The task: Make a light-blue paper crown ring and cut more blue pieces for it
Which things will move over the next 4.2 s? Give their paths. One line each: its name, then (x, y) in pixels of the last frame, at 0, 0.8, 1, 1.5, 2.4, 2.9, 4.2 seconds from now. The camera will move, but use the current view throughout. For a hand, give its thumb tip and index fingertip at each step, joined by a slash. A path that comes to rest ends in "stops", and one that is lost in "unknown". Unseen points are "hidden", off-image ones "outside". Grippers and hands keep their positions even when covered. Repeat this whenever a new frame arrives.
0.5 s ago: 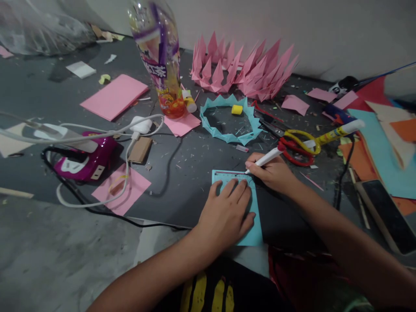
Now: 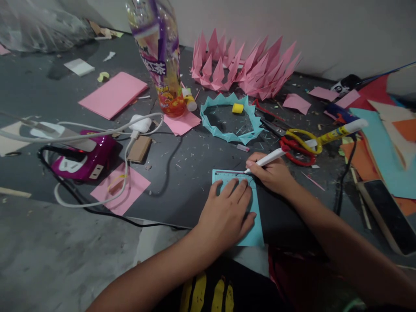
white marker with red end: (268, 159) (278, 160) (272, 163) (270, 163) (244, 156) (238, 157) (238, 158)
right hand: (247, 164)/(249, 171) (252, 161)/(253, 169) (249, 165)/(251, 173) (247, 166)/(249, 174) (221, 161)/(225, 168) (217, 163)/(221, 169) (216, 164)/(220, 170)

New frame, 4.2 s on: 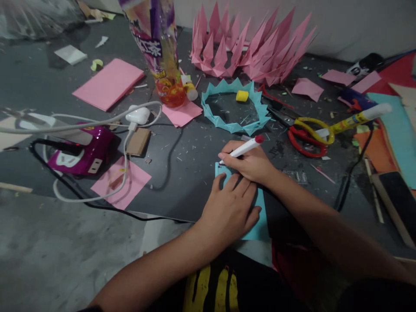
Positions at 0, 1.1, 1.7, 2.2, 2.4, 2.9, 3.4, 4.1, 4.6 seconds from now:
white marker with red end: (242, 150) (297, 158) (319, 175) (320, 191) (319, 195) (296, 207) (292, 202) (288, 202) (287, 202)
light-blue paper rectangle: (242, 202) (242, 202) (241, 206) (241, 203) (239, 205) (239, 199) (242, 193) stops
clear plastic ruler: (252, 173) (252, 172) (265, 154) (266, 163) (264, 168) (248, 184) (245, 184) stops
left hand: (260, 206)/(255, 186) (260, 208)/(255, 183) (247, 219)/(243, 200) (259, 265)/(240, 197) (249, 251)/(237, 194) (247, 225)/(241, 209) (256, 218)/(250, 202) (248, 208)/(247, 188) (248, 208)/(248, 188)
right hand: (219, 156)/(223, 163) (268, 156)/(256, 148) (289, 173)/(295, 167) (293, 186)/(299, 181) (291, 189)/(296, 184) (275, 198)/(276, 199) (272, 197)/(270, 197) (268, 195)/(266, 197) (268, 197)/(266, 197)

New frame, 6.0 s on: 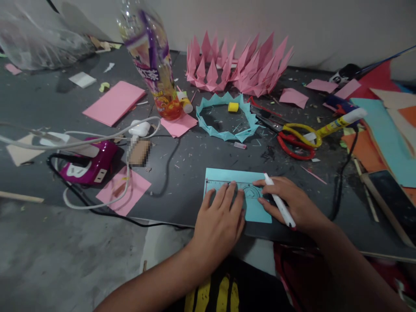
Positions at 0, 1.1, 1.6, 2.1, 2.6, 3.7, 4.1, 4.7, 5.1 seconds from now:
white marker with red end: (280, 203) (289, 203) (289, 204) (292, 201) (266, 171) (231, 169) (222, 166) (243, 167) (258, 169)
left hand: (243, 210)/(243, 192) (242, 210)/(242, 192) (242, 210)/(242, 192) (251, 221)/(242, 193) (233, 215)/(241, 194) (237, 214)/(242, 196) stops
right hand: (262, 200)/(261, 197) (269, 200)/(270, 197) (269, 200)/(270, 198) (272, 197)/(269, 191) (247, 166)/(245, 182) (213, 170)/(229, 182) (202, 168)/(215, 181) (222, 169)/(229, 182) (237, 170)/(241, 184)

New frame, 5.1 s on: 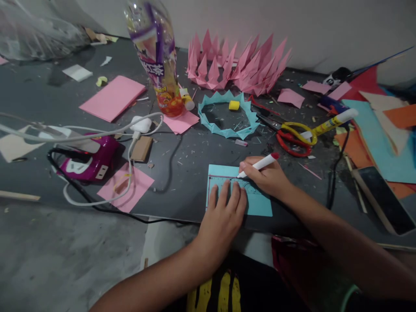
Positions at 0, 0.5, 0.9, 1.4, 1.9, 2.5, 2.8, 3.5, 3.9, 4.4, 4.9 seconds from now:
white marker with red end: (259, 165) (279, 164) (280, 194) (278, 183) (289, 195) (284, 202) stops
light-blue paper rectangle: (239, 190) (239, 190) (239, 191) (239, 186) (242, 160) stops
clear plastic ruler: (241, 186) (242, 186) (242, 185) (243, 160) (251, 169) (247, 181) (246, 183) stops
left hand: (239, 210)/(243, 190) (240, 217)/(243, 191) (237, 208)/(240, 201) (260, 242)/(248, 204) (276, 220)/(247, 179) (229, 181)/(228, 170) (224, 180)/(227, 169) (223, 180)/(226, 169) (253, 210)/(254, 195) (248, 218)/(255, 191) (248, 225)/(256, 191)
right hand: (240, 165)/(243, 179) (260, 165)/(248, 167) (263, 193)/(257, 185) (271, 178)/(258, 174) (281, 183)/(274, 184) (279, 190)/(266, 194) (278, 192)/(267, 197) (274, 194)/(267, 198) (274, 193)/(259, 193) stops

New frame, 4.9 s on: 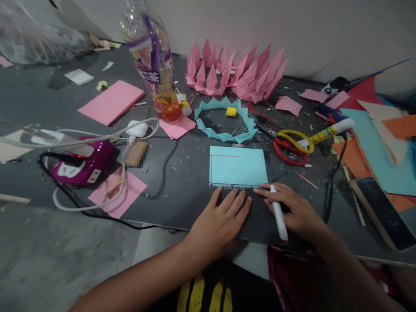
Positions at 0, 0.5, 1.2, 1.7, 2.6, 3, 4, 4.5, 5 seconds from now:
white marker with red end: (279, 213) (275, 175) (233, 170) (238, 169) (262, 168) (263, 168) (257, 168) (228, 166) (256, 166)
left hand: (242, 235)/(250, 200) (240, 221)/(250, 199) (239, 223)/(250, 198) stops
right hand: (267, 202)/(257, 201) (252, 182)/(243, 183) (215, 181)/(214, 183) (221, 181)/(221, 185) (245, 179)/(246, 184) (245, 180)/(246, 184) (241, 180)/(243, 184) (216, 180)/(218, 184) (238, 178)/(240, 182)

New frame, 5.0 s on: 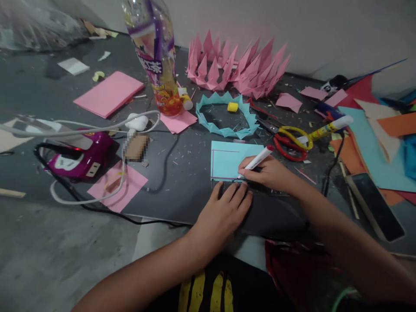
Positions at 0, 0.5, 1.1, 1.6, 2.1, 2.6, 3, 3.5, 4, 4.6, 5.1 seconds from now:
white marker with red end: (257, 160) (267, 162) (264, 165) (267, 163) (263, 167) (265, 163) (289, 177) (293, 202) (298, 213) (288, 204) (285, 200)
light-blue paper rectangle: (237, 162) (237, 162) (237, 162) (237, 162) (237, 162) (237, 162) (237, 162) (237, 163) (227, 183) (226, 190) (226, 189)
left hand: (239, 219)/(250, 194) (238, 218)/(250, 194) (239, 217)/(250, 194) (237, 220)/(251, 194) (237, 220)/(250, 194) (236, 222)/(250, 194) (249, 233)/(251, 194) (213, 168)/(224, 166) (212, 198)/(220, 189) (249, 225)/(246, 221) (251, 208)/(251, 197)
right hand: (240, 172)/(242, 177) (250, 173)/(251, 178) (249, 173)/(253, 179) (249, 174)/(252, 179) (243, 175)/(243, 179) (248, 172)/(253, 179) (267, 176)/(260, 170) (278, 199)/(279, 194) (281, 207)/(285, 205) (273, 199)/(275, 198) (271, 194)/(272, 193)

